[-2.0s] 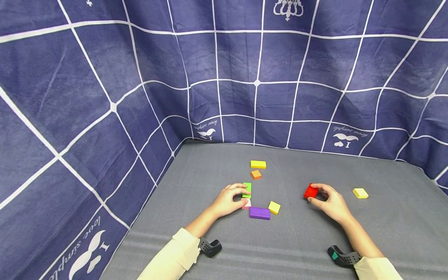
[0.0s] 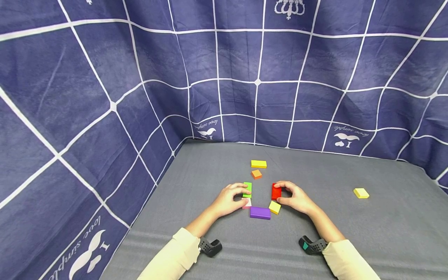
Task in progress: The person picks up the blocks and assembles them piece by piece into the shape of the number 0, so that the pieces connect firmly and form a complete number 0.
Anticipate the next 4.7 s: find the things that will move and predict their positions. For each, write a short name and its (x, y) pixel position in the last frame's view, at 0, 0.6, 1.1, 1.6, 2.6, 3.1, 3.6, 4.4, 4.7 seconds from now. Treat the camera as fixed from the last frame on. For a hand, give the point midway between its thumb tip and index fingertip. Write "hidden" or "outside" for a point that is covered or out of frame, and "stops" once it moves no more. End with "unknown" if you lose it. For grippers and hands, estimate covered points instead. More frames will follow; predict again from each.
right hand: (275, 196) (275, 196) (275, 197) (276, 196) (274, 205) stops

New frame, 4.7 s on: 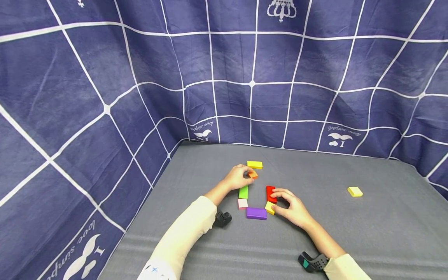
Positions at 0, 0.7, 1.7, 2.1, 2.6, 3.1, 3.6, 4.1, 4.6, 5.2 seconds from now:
left hand: (251, 178) (252, 176) (247, 179) (247, 180) (246, 180) (243, 183) stops
right hand: (271, 204) (271, 204) (270, 205) (271, 205) (270, 204) (270, 205) (271, 204) (283, 192) (323, 185) (354, 185)

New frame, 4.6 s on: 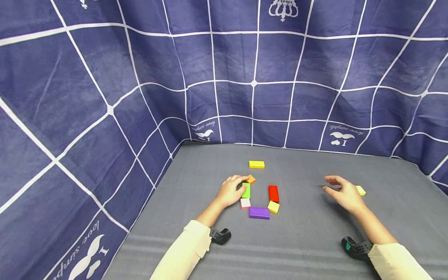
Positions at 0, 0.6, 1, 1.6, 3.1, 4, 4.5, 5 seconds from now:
small pale yellow square block: (360, 190) (360, 190) (359, 190) (360, 191) (293, 176) (271, 178) stops
right hand: (326, 184) (357, 185) (357, 190) (359, 191) (291, 175) (268, 178) (266, 181) (266, 182)

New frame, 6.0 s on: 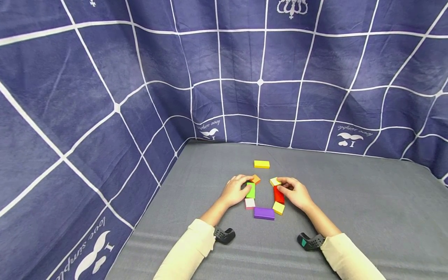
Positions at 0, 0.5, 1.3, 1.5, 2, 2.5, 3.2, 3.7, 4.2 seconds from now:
yellow rectangular block: (262, 164) (262, 164) (262, 164) (262, 164) (262, 165) (265, 168) (267, 174) (268, 175) hidden
left hand: (250, 184) (251, 182) (256, 163) (257, 164) (257, 167) (259, 170) (262, 176) (262, 177) unknown

